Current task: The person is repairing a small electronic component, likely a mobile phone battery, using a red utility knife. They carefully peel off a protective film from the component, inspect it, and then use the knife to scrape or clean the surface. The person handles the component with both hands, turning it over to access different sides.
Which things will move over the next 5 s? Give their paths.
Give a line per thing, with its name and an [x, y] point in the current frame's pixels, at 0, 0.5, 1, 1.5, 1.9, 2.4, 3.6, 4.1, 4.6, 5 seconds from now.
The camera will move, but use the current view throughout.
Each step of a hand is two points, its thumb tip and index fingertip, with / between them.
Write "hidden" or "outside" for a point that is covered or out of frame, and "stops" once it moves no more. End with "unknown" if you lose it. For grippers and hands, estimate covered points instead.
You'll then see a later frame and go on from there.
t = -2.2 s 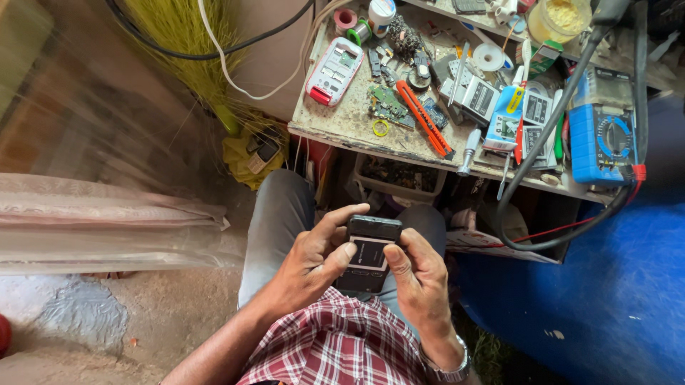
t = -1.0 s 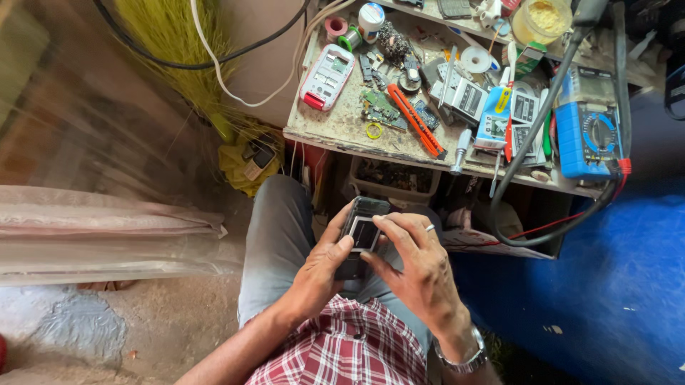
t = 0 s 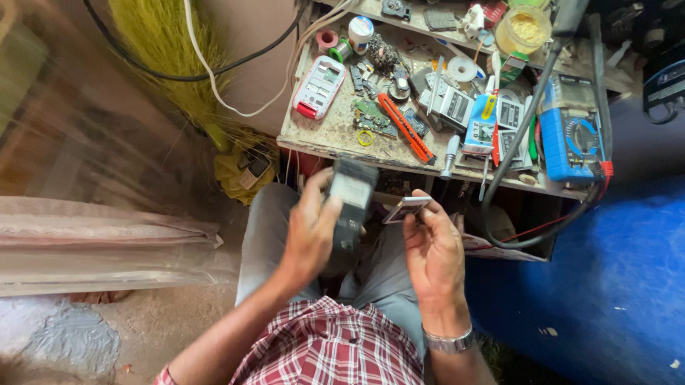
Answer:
black mobile phone with open back: [349, 204] [363, 126] [361, 125] stops
flat phone battery with white label wrap: [407, 209] [424, 208] [424, 203] [418, 200] [416, 197] [410, 197] [379, 211] [382, 211] [378, 211] [377, 218]
left hand: [336, 199]/[337, 175] [359, 124]/[344, 94] [376, 126]/[340, 130] [364, 183]/[347, 126] [351, 164]/[350, 126] [376, 177]/[371, 148] [373, 212]/[376, 191] [376, 216]/[371, 209] [376, 219]/[376, 188] [378, 220]/[379, 195]
right hand: [431, 212]/[420, 197] [436, 206]/[420, 202] [434, 208]/[419, 193] [432, 209]/[424, 191] [431, 208]/[422, 193] [422, 210]/[423, 198] [391, 233]/[399, 219] [407, 223]/[408, 208] [399, 226]/[399, 209] [397, 231]/[395, 212]

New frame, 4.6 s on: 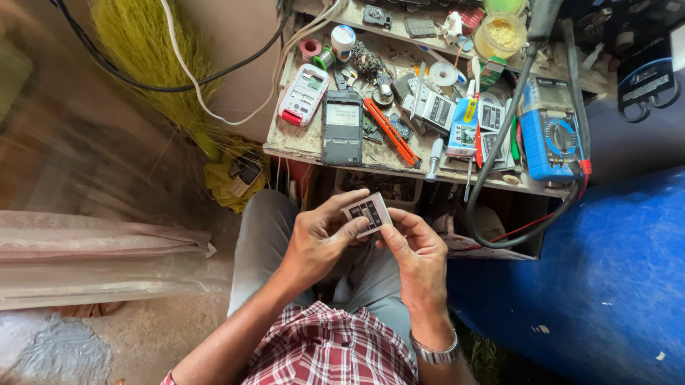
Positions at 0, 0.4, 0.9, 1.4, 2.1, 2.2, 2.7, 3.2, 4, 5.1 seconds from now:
flat phone battery with white label wrap: [367, 215] [366, 222] [371, 228] [373, 230] [368, 229] [367, 229] [368, 228] [370, 227] [367, 227] [364, 230]
left hand: [364, 223]/[364, 192] [366, 223]/[366, 199] [369, 226]/[369, 207] [369, 232]/[364, 212] [368, 234]/[367, 221] [368, 234]/[366, 220] [371, 234]/[364, 216] [369, 235]/[366, 216] [364, 234]/[361, 217] [353, 237]/[369, 227]
right hand: [388, 229]/[387, 212] [385, 234]/[384, 216] [390, 229]/[384, 213] [390, 230]/[387, 216] [380, 227]/[389, 217] [380, 226]/[389, 219] [382, 226]/[391, 214] [383, 225]/[390, 215] [374, 228]/[384, 221] [395, 238]/[410, 221]

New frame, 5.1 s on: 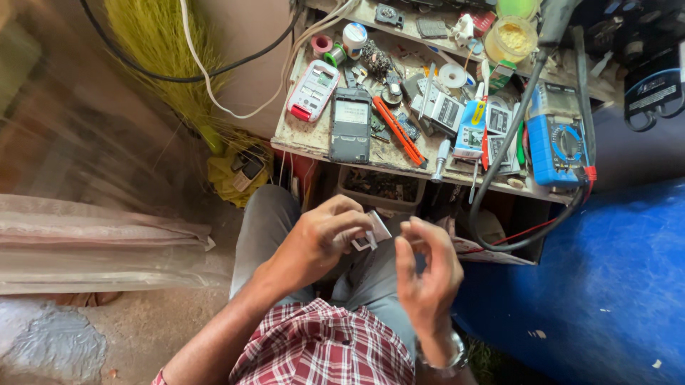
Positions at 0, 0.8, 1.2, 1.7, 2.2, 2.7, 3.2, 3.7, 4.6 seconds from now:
flat phone battery with white label wrap: [370, 230] [386, 226] [392, 226] [391, 231] [400, 239] [400, 244] [401, 229] [383, 223] [359, 232]
left hand: [359, 236]/[376, 227] [387, 239]/[381, 233] [376, 230]/[372, 228] [376, 229]/[369, 233] [358, 231]/[353, 245] [353, 231]/[356, 237] [389, 260]/[397, 241] [379, 232]/[380, 210] [354, 229]/[365, 221]
right hand: [401, 239]/[416, 223] [391, 241]/[384, 233] [402, 235]/[391, 224] [391, 234]/[379, 226] [407, 240]/[394, 233] [413, 243]/[399, 235] [401, 236]/[413, 220] [392, 239]/[397, 228] [397, 242]/[403, 215]

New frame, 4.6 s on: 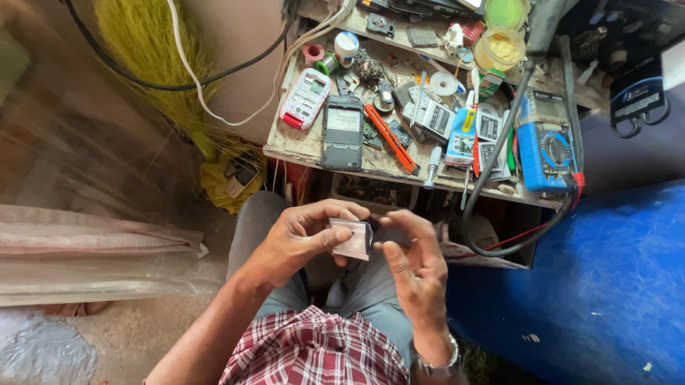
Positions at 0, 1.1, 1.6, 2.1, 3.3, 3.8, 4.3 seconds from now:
flat phone battery with white label wrap: [351, 237] [353, 221] [334, 197] [296, 181] [266, 156] stops
red-orange utility knife: [392, 138] [392, 138] [392, 138] [386, 133] [310, 174] stops
left hand: [346, 234]/[357, 226] [348, 216]/[351, 215] [332, 190]/[335, 187] [298, 174]/[301, 171] [269, 149]/[274, 150] stops
right hand: [389, 247]/[395, 219] [376, 237]/[366, 237] [416, 203]/[415, 196] [393, 153]/[399, 141] [318, 195]/[315, 157] [317, 197]/[304, 165] [317, 196]/[304, 164]

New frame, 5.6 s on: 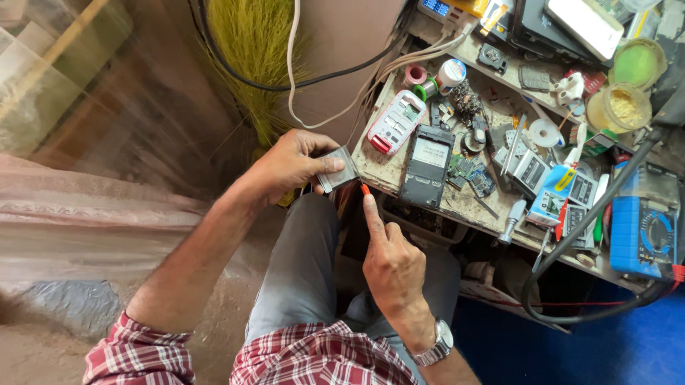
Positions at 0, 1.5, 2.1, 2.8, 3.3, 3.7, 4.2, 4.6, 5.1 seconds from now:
flat phone battery with white label wrap: [337, 169] [336, 168] [336, 167] [336, 167] [339, 172] [336, 170] [354, 187] [382, 191] [391, 196]
red-orange utility knife: [376, 212] [376, 209] [375, 206] [373, 207] [375, 207] [384, 213] [470, 177] [469, 197] [469, 197]
left hand: [343, 163]/[348, 162] [342, 162]/[347, 162] [343, 160]/[348, 162] [340, 163]/[346, 162] [341, 166]/[346, 164] [342, 164]/[346, 165] [350, 182]/[359, 175] [380, 185]/[389, 174] [393, 199]/[387, 172]
right hand: [378, 231]/[370, 194] [379, 229]/[371, 189] [379, 229]/[372, 191] [382, 233]/[367, 189] [389, 238]/[373, 188] [383, 233]/[391, 202] [460, 187]/[479, 165] [409, 182]/[402, 161] [406, 205]/[402, 182]

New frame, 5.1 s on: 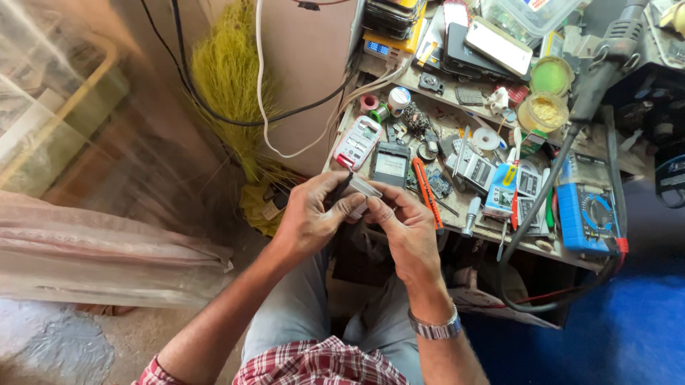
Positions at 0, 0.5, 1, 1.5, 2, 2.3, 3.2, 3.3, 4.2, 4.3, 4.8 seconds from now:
flat phone battery with white label wrap: [359, 197] [358, 199] [359, 205] [365, 236] [372, 234] [368, 230] [368, 239] [367, 240] [367, 236] [366, 237] [368, 245]
left hand: [360, 198]/[353, 177] [360, 202]/[356, 176] [358, 207]/[358, 175] [367, 238]/[378, 220] [365, 238]/[357, 206] [360, 238]/[361, 221] [361, 241]/[370, 221] [361, 243]/[378, 223] [369, 239]/[360, 208] [367, 239]/[359, 209] [368, 245]/[370, 225]
right hand: [372, 203]/[368, 185] [372, 211]/[370, 189] [374, 219]/[370, 194] [375, 217]/[369, 210] [428, 207]/[417, 206] [429, 220]/[419, 216] [398, 225]/[390, 221] [397, 225]/[393, 219] [390, 230]/[395, 224] [390, 230]/[396, 223] [393, 235]/[396, 221]

